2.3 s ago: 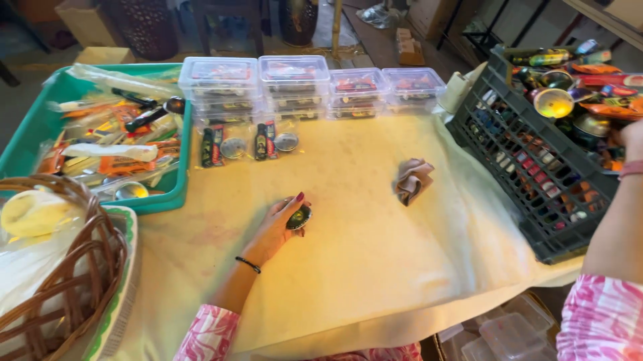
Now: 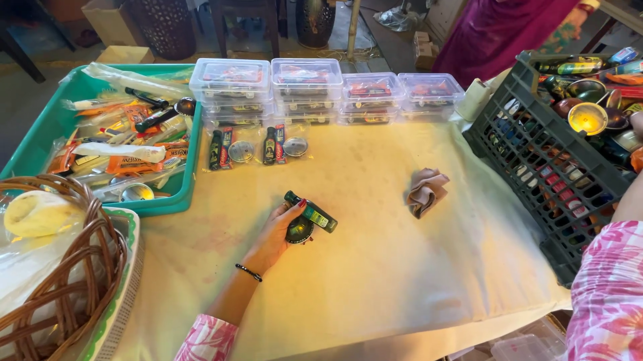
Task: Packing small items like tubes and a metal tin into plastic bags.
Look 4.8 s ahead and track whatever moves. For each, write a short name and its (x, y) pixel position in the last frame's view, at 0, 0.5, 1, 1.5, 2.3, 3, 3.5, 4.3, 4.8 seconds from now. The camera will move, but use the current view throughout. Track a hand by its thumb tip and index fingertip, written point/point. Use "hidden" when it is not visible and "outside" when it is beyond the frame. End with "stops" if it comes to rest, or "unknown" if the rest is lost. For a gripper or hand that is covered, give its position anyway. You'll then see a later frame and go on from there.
small round dark green metal tin: (298, 230) (297, 229) (304, 227) (289, 218) (299, 210) (292, 211) (287, 212) (298, 207) (310, 219)
small dark green bottle: (311, 212) (310, 210) (313, 211) (312, 215) (372, 185) stops
small red toothpaste tube: hidden hidden hidden (319, 198) (388, 187) stops
brown wiping cloth: (426, 192) (426, 192) (426, 192) (426, 192) (376, 203) (313, 219) (300, 216) (301, 221) (321, 226)
left hand: (300, 203)/(305, 206) (298, 201)/(303, 204) (306, 203)/(309, 206) (302, 211)/(284, 198) (302, 220)/(298, 201) (295, 202)/(314, 210) (277, 201)/(301, 208) (283, 198)/(308, 204) (295, 200)/(309, 224)

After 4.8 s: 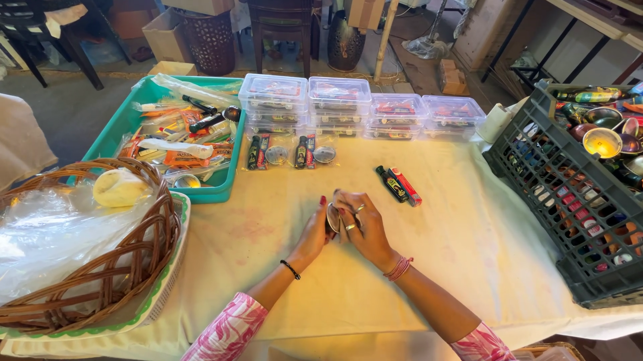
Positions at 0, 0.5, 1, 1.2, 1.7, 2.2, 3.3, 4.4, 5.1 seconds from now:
small round dark green metal tin: (333, 217) (323, 217) (325, 215) (316, 209) (317, 209) (321, 210) (327, 211) (327, 222) (323, 213)
brown wiping cloth: (344, 219) (337, 220) (338, 217) (323, 218) (323, 218) (323, 219) hidden (332, 210) (333, 213)
left hand: (320, 199)/(331, 222) (311, 201)/(327, 213) (312, 196)/(326, 216) (302, 193)/(319, 213) (302, 194)/(318, 217) (305, 194)/(322, 216) (314, 200)/(322, 220) (318, 203)/(331, 225) (309, 197)/(326, 215)
right hand: (342, 215)/(339, 200) (340, 222)/(331, 208) (339, 223)/(330, 207) (335, 233)/(323, 219) (335, 237)/(323, 219) (333, 236)/(324, 220) (333, 235)/(320, 215) (336, 228)/(324, 215) (338, 231)/(331, 221)

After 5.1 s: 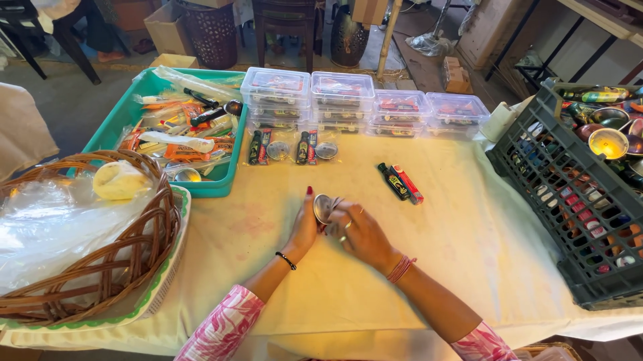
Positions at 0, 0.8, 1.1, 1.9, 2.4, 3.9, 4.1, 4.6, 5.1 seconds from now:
brown wiping cloth: (335, 209) hidden hidden (339, 211) (344, 215) (345, 221) (345, 225) (343, 234) (341, 242)
left hand: (309, 192)/(327, 210) (320, 196)/(333, 213) (306, 191)/(322, 208) (304, 189)/(325, 209) (317, 193)/(328, 220) (322, 198)/(333, 221) (316, 195)/(333, 212) (319, 195)/(334, 211) (326, 199)/(336, 220)
right hand: (339, 227)/(332, 216) (336, 233)/(328, 221) (332, 235)/(323, 228) (340, 219)/(332, 202) (341, 218)/(335, 204) (347, 222)/(337, 204) (331, 234)/(320, 223) (331, 236)/(324, 218) (336, 229)/(330, 214)

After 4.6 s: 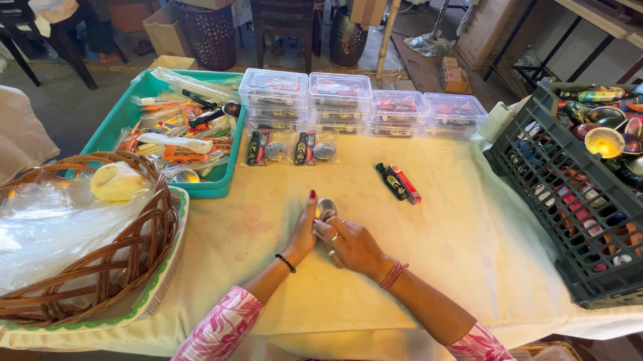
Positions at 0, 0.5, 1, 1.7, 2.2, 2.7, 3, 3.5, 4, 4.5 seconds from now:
small round dark green metal tin: (325, 211) (324, 209) (324, 208) (332, 206) (327, 199) (329, 202) (343, 214) (342, 215) (334, 203) (326, 208)
brown wiping cloth: (340, 235) (338, 243) (339, 238) (336, 227) (338, 224) (341, 225) (351, 226) (347, 197) (350, 216) (343, 217)
left hand: (316, 197)/(331, 212) (323, 201)/(334, 221) (310, 195)/(325, 217) (317, 198)/(334, 204) (312, 194)/(327, 197) (318, 197)/(330, 196) (334, 207)/(346, 206) (332, 202)/(343, 200) (331, 207)/(329, 189) (335, 213)/(333, 196)
right hand: (328, 237)/(321, 220) (333, 230)/(327, 215) (335, 224)/(330, 212) (332, 229)/(330, 212) (333, 221)/(331, 207) (337, 213)/(335, 203) (348, 209)/(344, 195) (346, 210)/(341, 193) (348, 206)/(344, 197) (341, 209)/(338, 197)

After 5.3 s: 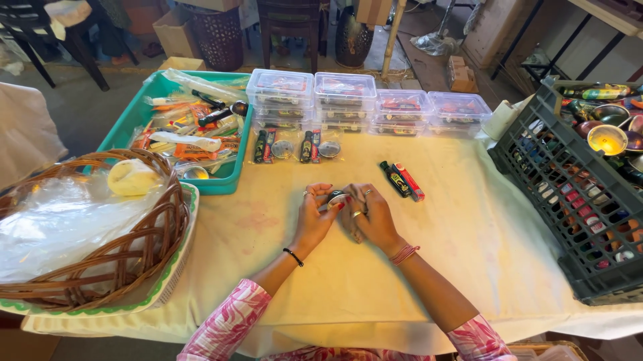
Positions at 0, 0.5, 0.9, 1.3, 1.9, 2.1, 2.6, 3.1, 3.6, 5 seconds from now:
left hand: (341, 205)/(330, 187) (347, 214)/(344, 197) (344, 209)/(335, 194) (342, 207)/(335, 193) (343, 208)/(334, 194) (345, 216)/(344, 199) (347, 213)/(343, 198) (347, 215)/(344, 199) (347, 217)/(343, 201) (334, 200)/(339, 197)

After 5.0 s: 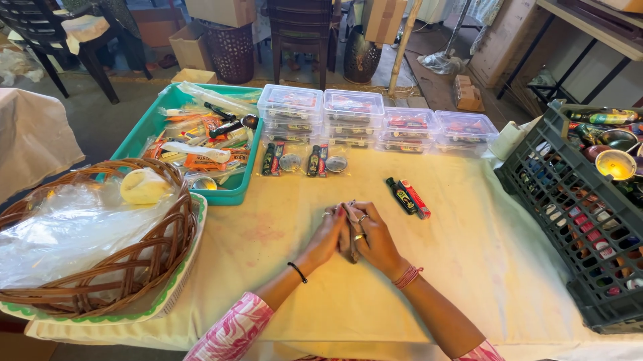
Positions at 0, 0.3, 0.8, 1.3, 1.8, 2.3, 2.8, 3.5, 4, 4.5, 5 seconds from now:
brown wiping cloth: (348, 237) (358, 237) (345, 237) (363, 229) (354, 227) (350, 227) (353, 217) (352, 211) (358, 225) (358, 219) (361, 219)
left hand: (339, 212)/(344, 209) (351, 221)/(348, 217) (334, 204)/(345, 216) (358, 227)/(348, 198) (339, 211)/(344, 214) (336, 209)/(344, 221) (342, 217)/(336, 200) (353, 229)/(351, 204) (353, 224)/(347, 202) (354, 231)/(348, 201) (356, 233)/(349, 204)
right hand: (357, 225)/(346, 206) (361, 215)/(354, 200) (346, 233)/(348, 210) (365, 212)/(357, 206) (360, 220)/(359, 206) (350, 222)/(349, 205) (356, 216)/(354, 201) (351, 223)/(350, 205) (364, 211)/(361, 201) (365, 213)/(361, 201) (367, 212)/(360, 195)

